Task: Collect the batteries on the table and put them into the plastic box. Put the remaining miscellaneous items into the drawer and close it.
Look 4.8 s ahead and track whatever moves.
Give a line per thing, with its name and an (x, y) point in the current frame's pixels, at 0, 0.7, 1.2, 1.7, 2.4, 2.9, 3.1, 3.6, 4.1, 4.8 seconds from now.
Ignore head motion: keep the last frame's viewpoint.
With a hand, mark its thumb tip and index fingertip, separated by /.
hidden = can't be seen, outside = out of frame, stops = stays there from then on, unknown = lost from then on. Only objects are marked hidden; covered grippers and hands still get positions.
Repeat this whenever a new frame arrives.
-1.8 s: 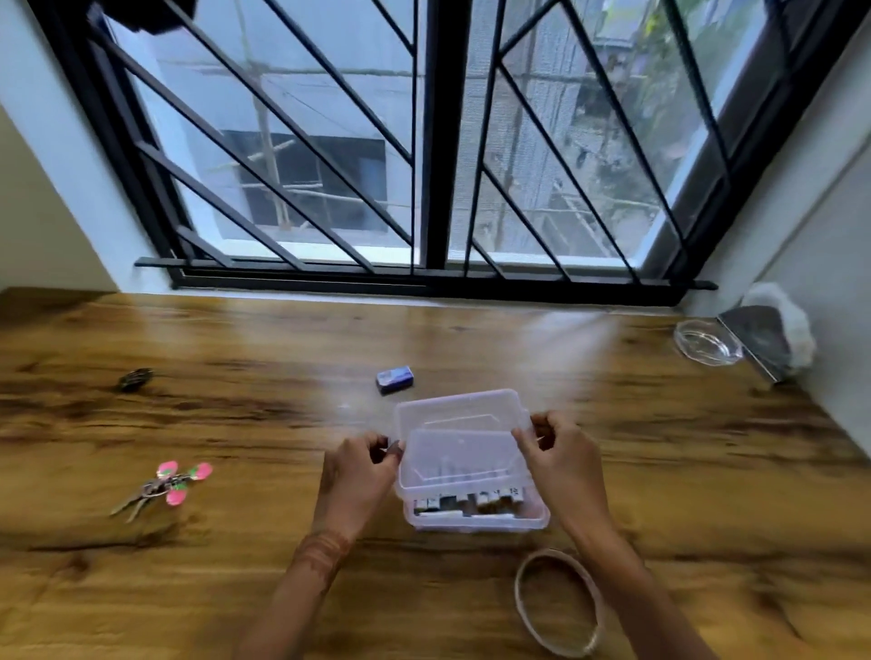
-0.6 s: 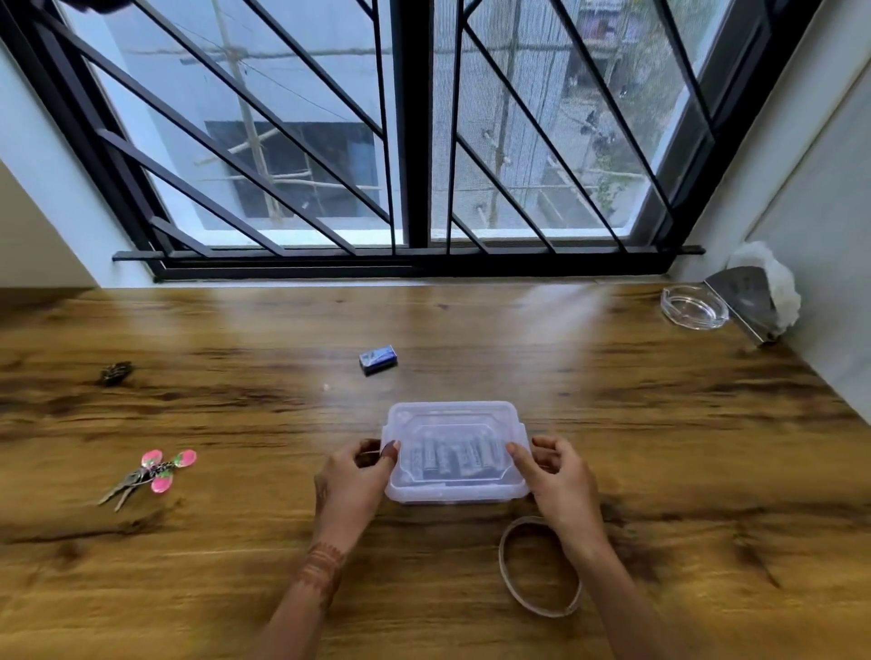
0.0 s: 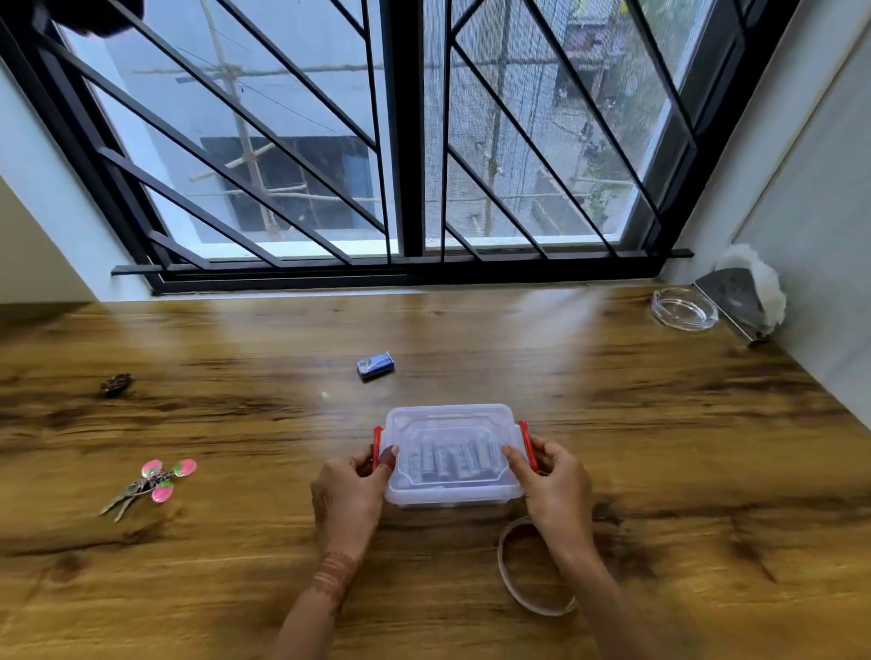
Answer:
clear plastic box with batteries: (453, 468) (452, 467) (469, 450) (615, 410) (801, 392) (812, 385) (815, 385) (789, 378) stops
translucent plastic lid: (453, 450) (452, 450) (470, 442) (618, 402) (808, 385) (821, 378) (823, 376) (798, 366) stops
left hand: (395, 443)/(375, 440) (395, 442)/(374, 429) (413, 420)/(394, 407) (563, 376)/(566, 347) (778, 400)/(774, 359) (767, 394)/(776, 348) (767, 393)/(776, 349) (723, 406)/(724, 366) (517, 452)/(518, 402) outside
right hand: (506, 442)/(520, 428) (507, 438)/(513, 430) (525, 437)/(529, 444) (678, 429)/(676, 446) (847, 416)/(838, 428) (864, 404)/(850, 414) (867, 401)/(854, 412) (794, 414)/(784, 418) (594, 435)/(587, 435) outside

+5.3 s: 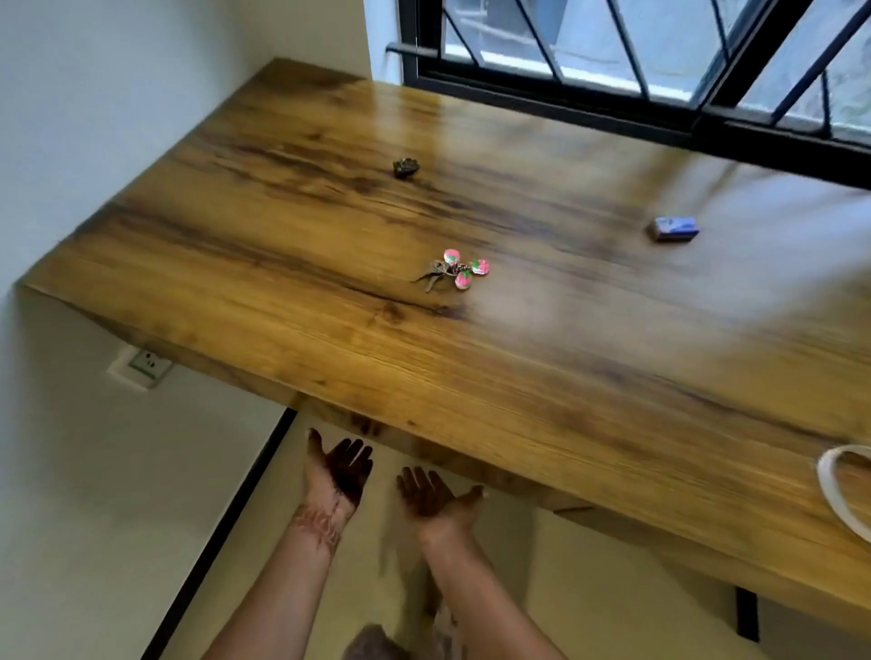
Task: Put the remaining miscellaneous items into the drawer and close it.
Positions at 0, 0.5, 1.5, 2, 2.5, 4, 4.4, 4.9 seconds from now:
wooden drawer: (340, 419) (331, 419) (232, 468) (203, 529) (140, 638) outside outside outside
left hand: (317, 424)/(351, 439) (288, 386)/(337, 398) (279, 479)/(275, 422) (236, 560)/(230, 482) outside/(169, 592) outside outside outside
right hand: (477, 478)/(427, 474) (487, 470)/(430, 461) (376, 525)/(421, 485) (346, 616)/(392, 567) outside outside outside outside

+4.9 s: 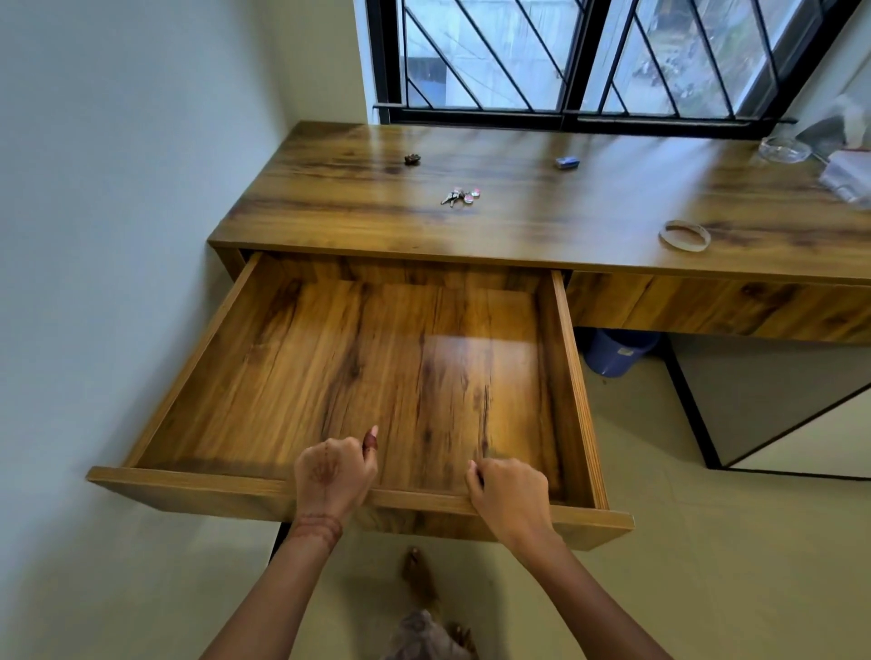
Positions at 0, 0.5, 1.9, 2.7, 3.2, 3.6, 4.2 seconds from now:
keys with pink strawberry keychain: (460, 197) (460, 197) (470, 204) (455, 335) (453, 365) stops
translucent tape ring: (685, 235) (685, 235) (627, 219) (510, 349) (506, 366) (498, 361) (498, 361)
left hand: (375, 429)/(357, 462) (406, 333)/(398, 358) (461, 205)/(463, 204) (455, 342)/(462, 342) (442, 356)/(451, 348) (430, 247)/(431, 241) (421, 168)/(405, 153)
right hand: (468, 455)/(472, 481) (499, 335)/(500, 354) (613, 233)/(617, 216) (484, 389)/(486, 371) (489, 395)/(485, 381) (498, 262)/(495, 255) (536, 165)/(552, 156)

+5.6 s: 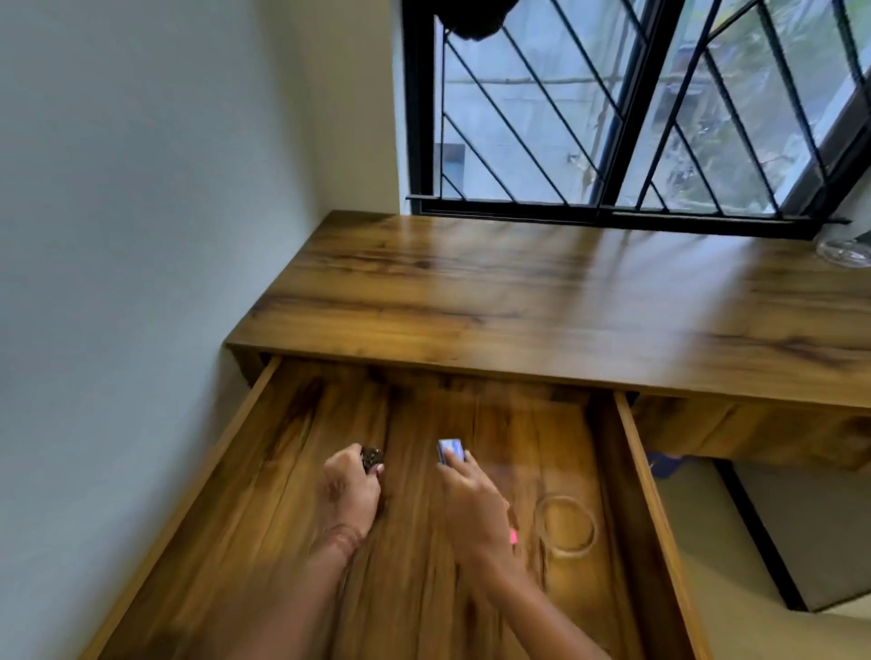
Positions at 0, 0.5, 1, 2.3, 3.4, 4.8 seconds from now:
small blue eraser: (450, 452) (412, 499) (403, 499) (411, 493) hidden hidden
small dark hair clip: (370, 459) (348, 503) (345, 509) (347, 501) hidden hidden
wooden drawer: (408, 524) (408, 524) (408, 524) (417, 552) (430, 404) (424, 382)
left hand: (380, 461)/(370, 459) (358, 501)/(345, 497) (358, 510)/(336, 495) outside/(374, 585) (425, 419)/(423, 367) (475, 371)/(445, 327)
right hand: (445, 503)/(430, 486) (410, 530)/(403, 500) (402, 533)/(398, 496) outside/(513, 620) (490, 419)/(507, 378) (500, 367)/(521, 355)

